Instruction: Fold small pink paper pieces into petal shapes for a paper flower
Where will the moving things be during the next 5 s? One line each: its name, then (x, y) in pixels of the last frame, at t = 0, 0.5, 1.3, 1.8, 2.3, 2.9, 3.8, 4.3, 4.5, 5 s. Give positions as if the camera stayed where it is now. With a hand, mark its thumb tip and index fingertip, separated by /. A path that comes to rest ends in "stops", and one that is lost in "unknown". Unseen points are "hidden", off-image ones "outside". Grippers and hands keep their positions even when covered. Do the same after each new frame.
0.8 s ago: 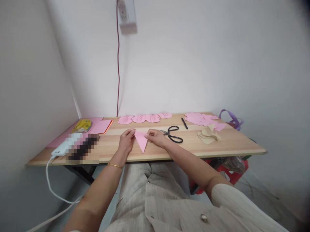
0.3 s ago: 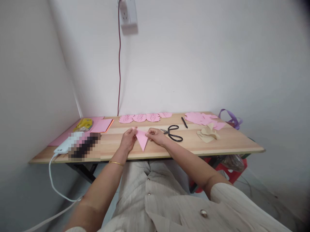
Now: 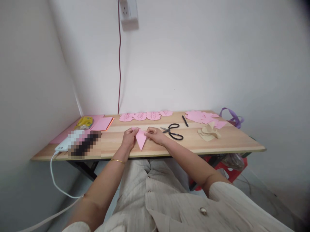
folded pink paper triangle: (141, 139) (141, 136) (142, 136) (144, 135) (143, 135) (145, 140) (145, 136) (145, 132) stops
left hand: (139, 129)/(138, 130) (133, 125)/(136, 126) (137, 129)/(136, 130) (137, 129)/(135, 130) (138, 130)/(136, 130) stops
right hand: (144, 134)/(148, 136) (145, 133)/(149, 135) (147, 130)/(149, 135) (148, 129)/(150, 132) (147, 131)/(148, 132) (145, 133)/(147, 134) (149, 130)/(150, 131) (151, 126)/(151, 129) (152, 124)/(150, 128) (149, 128)/(151, 132)

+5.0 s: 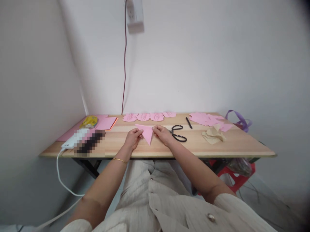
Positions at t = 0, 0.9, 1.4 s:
left hand: (143, 130)/(139, 133) (147, 130)/(143, 134) (153, 136)/(150, 139)

